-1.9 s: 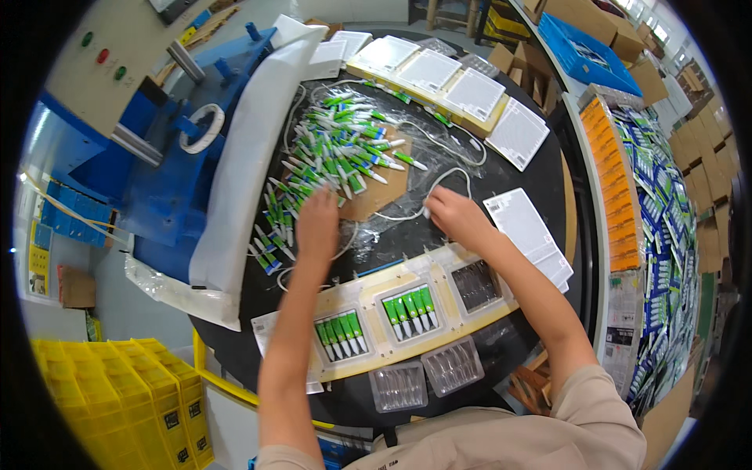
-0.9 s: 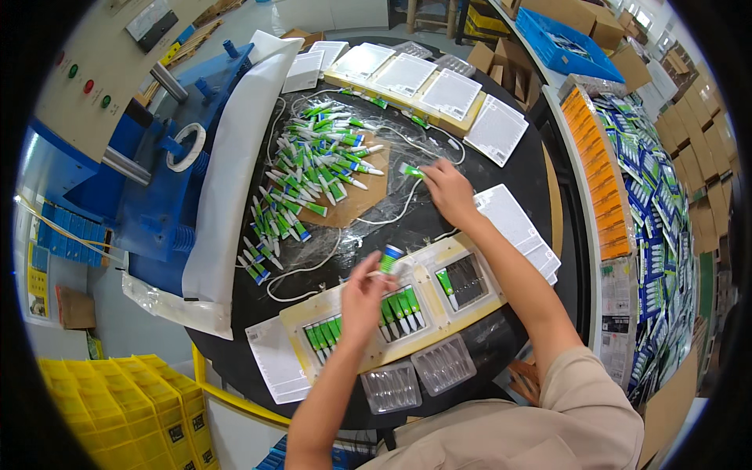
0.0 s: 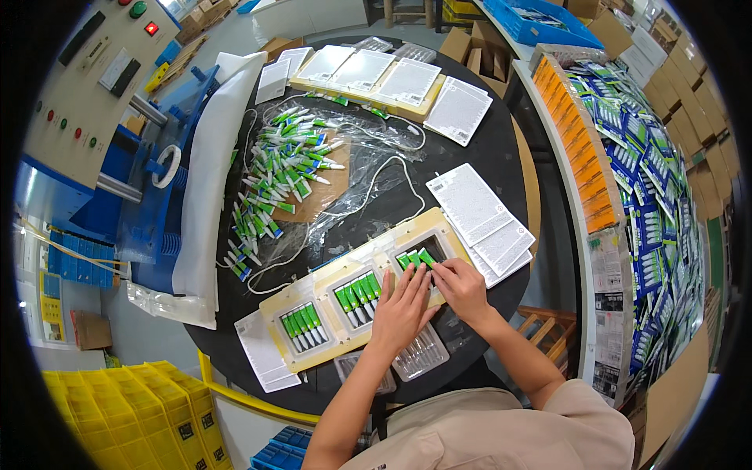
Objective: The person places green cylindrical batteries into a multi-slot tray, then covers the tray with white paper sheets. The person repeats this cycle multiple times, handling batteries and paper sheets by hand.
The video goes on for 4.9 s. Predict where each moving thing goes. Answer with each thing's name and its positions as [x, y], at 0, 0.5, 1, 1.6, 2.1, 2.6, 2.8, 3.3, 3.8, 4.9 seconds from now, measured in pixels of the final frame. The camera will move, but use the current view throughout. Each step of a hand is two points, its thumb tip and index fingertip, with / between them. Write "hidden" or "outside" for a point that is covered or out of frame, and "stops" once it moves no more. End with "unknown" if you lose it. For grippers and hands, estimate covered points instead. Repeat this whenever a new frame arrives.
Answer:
green and white tube: hidden hidden hidden [370, 278] [435, 257] [431, 254] [433, 250] [430, 254] [428, 253] hidden
green and white tube: hidden hidden [392, 188] [444, 255] [446, 278] [467, 250] [464, 249] [444, 248] [437, 249] hidden
white printed card: [465, 200] [465, 200] [465, 200] [465, 200] [465, 200] [465, 200] [465, 200] [465, 200] [465, 200] [485, 217]
white printed card: [503, 244] [503, 244] [503, 244] [503, 244] [503, 244] [503, 244] [503, 244] [503, 244] [503, 244] [475, 220]
left hand: [435, 308]/[426, 275] [386, 264]/[381, 241] [309, 198]/[312, 191] [355, 254]/[364, 253] [406, 294]/[408, 283] [448, 298]/[445, 266] [459, 296]/[450, 261] [443, 305]/[435, 269] [437, 304]/[430, 271] [310, 365]/[293, 346]
right hand: [436, 275]/[435, 264] [393, 198]/[393, 195] [409, 194]/[406, 187] [455, 278]/[452, 263] [440, 304]/[437, 285] [465, 256]/[464, 242] [465, 256]/[464, 242] [449, 261]/[447, 249] [442, 267]/[440, 253] [520, 245]/[508, 227]

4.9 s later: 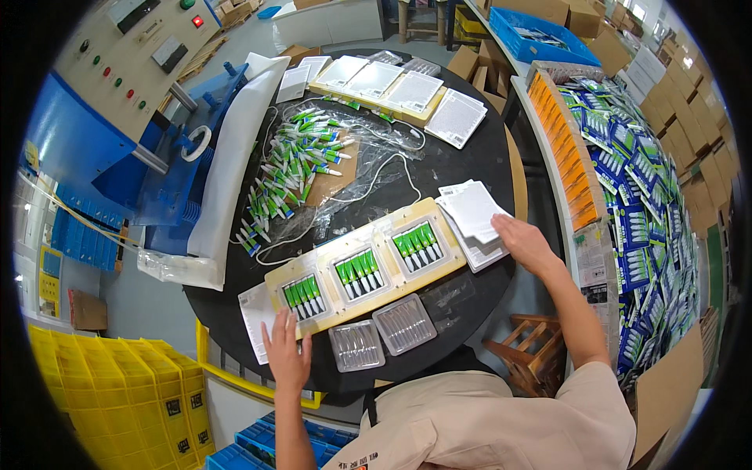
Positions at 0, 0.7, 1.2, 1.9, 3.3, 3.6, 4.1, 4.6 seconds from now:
white printed card: [475, 210] [360, 288] [367, 281] [367, 281] [367, 277] [368, 275] [365, 275] [361, 275]
white printed card: [465, 211] [359, 293] [420, 261] [420, 253] stops
white printed card: [260, 321] [263, 321] [249, 327] [303, 303] stops
left hand: [306, 338]/[292, 317] [287, 356]/[276, 338] [255, 352]/[250, 339] [325, 338]/[324, 322] [337, 297]/[322, 265] [337, 340]/[324, 306] [343, 325]/[324, 300] [390, 277]/[372, 243]
right hand: [507, 237]/[496, 220] [390, 321]/[383, 313] [451, 297]/[443, 284] [455, 280]/[447, 268] [388, 331]/[360, 291] [388, 318]/[362, 290] [369, 320]/[354, 286] [392, 251]/[404, 216]

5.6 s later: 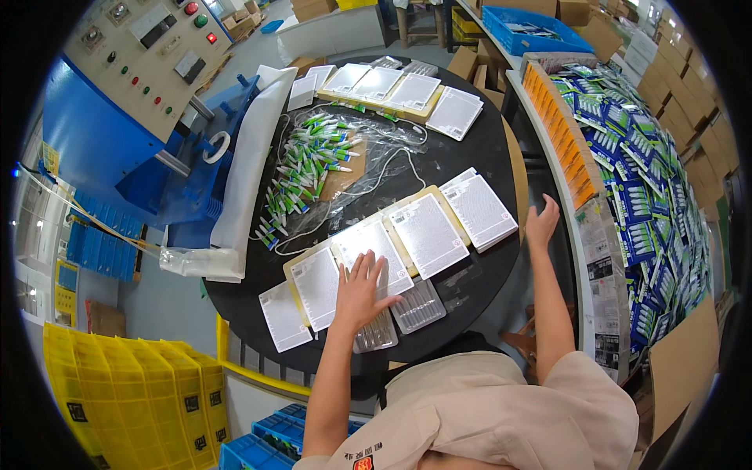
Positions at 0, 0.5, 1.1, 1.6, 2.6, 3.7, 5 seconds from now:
round black turntable: [358, 202] [358, 202] [340, 202] [349, 197] [350, 195] [358, 205] [358, 205]
sealed blister pack: [377, 83] [377, 83] [377, 83] [377, 83] [386, 254] [618, 138] hidden
clear plastic blister tray: hidden hidden hidden hidden hidden [368, 322] [326, 284]
clear plastic blister tray: hidden hidden hidden hidden hidden [424, 295] [376, 252]
left hand: [394, 295]/[381, 260] [267, 325]/[277, 315] [294, 391]/[303, 379] [320, 368]/[329, 349] [253, 345]/[261, 340] [374, 348]/[368, 345] [341, 305]/[336, 298]
right hand: [531, 207]/[542, 195] [518, 209]/[513, 209] [458, 346]/[455, 347] [447, 260]/[425, 248] [404, 290]/[387, 271] [496, 229]/[497, 209] [392, 268]/[391, 268]

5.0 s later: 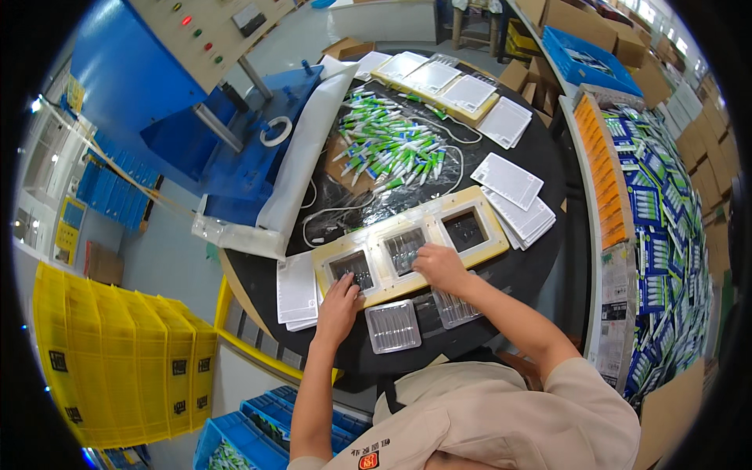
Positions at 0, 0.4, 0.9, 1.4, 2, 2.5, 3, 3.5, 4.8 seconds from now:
clear plastic blister tray: [408, 251] [408, 254] [408, 254] [408, 254] [406, 254] [452, 211] [464, 229] [463, 228] [456, 227]
left hand: [360, 298]/[357, 290] [423, 311]/[423, 299] [422, 308]/[423, 284] [421, 307]/[419, 282] [419, 305]/[420, 282] [422, 302]/[420, 279] [416, 276]/[419, 273] [415, 269]/[416, 266] [386, 201]/[387, 193]
right hand: [420, 270]/[419, 270] [425, 271]/[423, 265] [426, 277]/[423, 268] [425, 277]/[423, 271] [423, 274]/[421, 271] [465, 207]/[463, 206] [484, 252]/[481, 249] [481, 247]/[482, 246] [394, 169]/[390, 164]

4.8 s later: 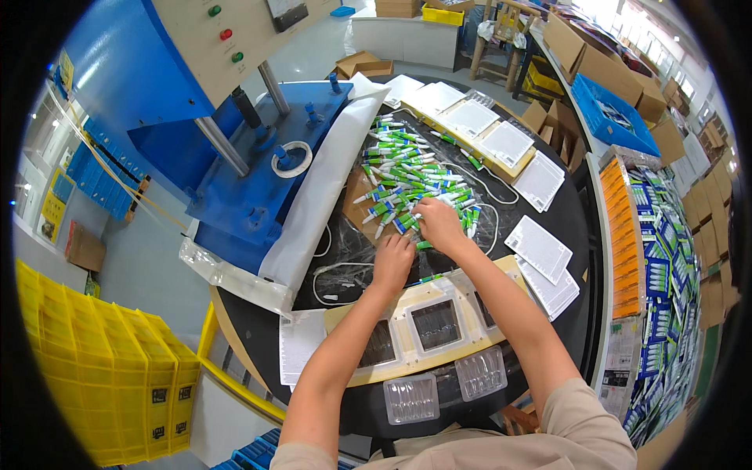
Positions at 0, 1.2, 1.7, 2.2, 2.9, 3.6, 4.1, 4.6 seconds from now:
green and white tube: [403, 231] [352, 342] stops
green and white tube: [415, 219] [358, 341] [363, 334] [359, 338] stops
green and white tube: hidden hidden hidden hidden [372, 269] [367, 334] stops
left hand: [408, 256]/[410, 246] [372, 359]/[360, 345] [364, 361]/[359, 346] [364, 362]/[359, 344] [358, 271]/[355, 261] [371, 354]/[375, 340] [383, 366]/[376, 350] [393, 367]/[387, 345]
right hand: [422, 221]/[417, 214] [381, 359]/[372, 347] [380, 355]/[372, 349] [369, 359]/[368, 345] [394, 252]/[405, 246] [410, 352]/[399, 340] [396, 350]/[385, 338] [435, 232]/[447, 225]

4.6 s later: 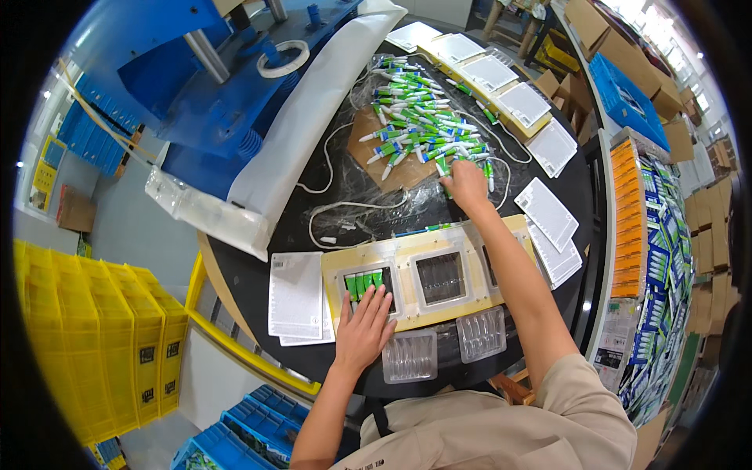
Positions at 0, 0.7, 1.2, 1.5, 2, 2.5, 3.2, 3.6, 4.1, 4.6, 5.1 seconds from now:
green and white tube: [445, 172] [388, 284] [388, 281] [387, 280] [386, 278] [387, 285] [391, 285] [393, 285] [393, 285] [393, 285] hidden
green and white tube: hidden hidden hidden hidden hidden hidden hidden [383, 166] [415, 273] [412, 272] [411, 289]
green and white tube: hidden hidden hidden hidden hidden hidden [442, 168] [455, 229] [433, 272] [422, 271] [421, 287]
left hand: [391, 321]/[387, 296] [388, 326]/[377, 296] [385, 324]/[378, 296] [386, 324]/[377, 301] [387, 325]/[379, 302] [387, 324]/[381, 295] [370, 251]/[363, 232] [378, 179]/[371, 176] [423, 302]/[432, 290] [428, 312]/[426, 288] [449, 179]/[440, 169]
right hand: [443, 181]/[455, 175] [403, 304]/[392, 289] [396, 311]/[391, 303] [398, 311]/[396, 306] [394, 313]/[391, 309] [400, 310]/[393, 298] [447, 179]/[453, 177] [470, 238]/[472, 229] [449, 284]/[451, 273] [433, 279]/[441, 278] [459, 195]/[472, 193]

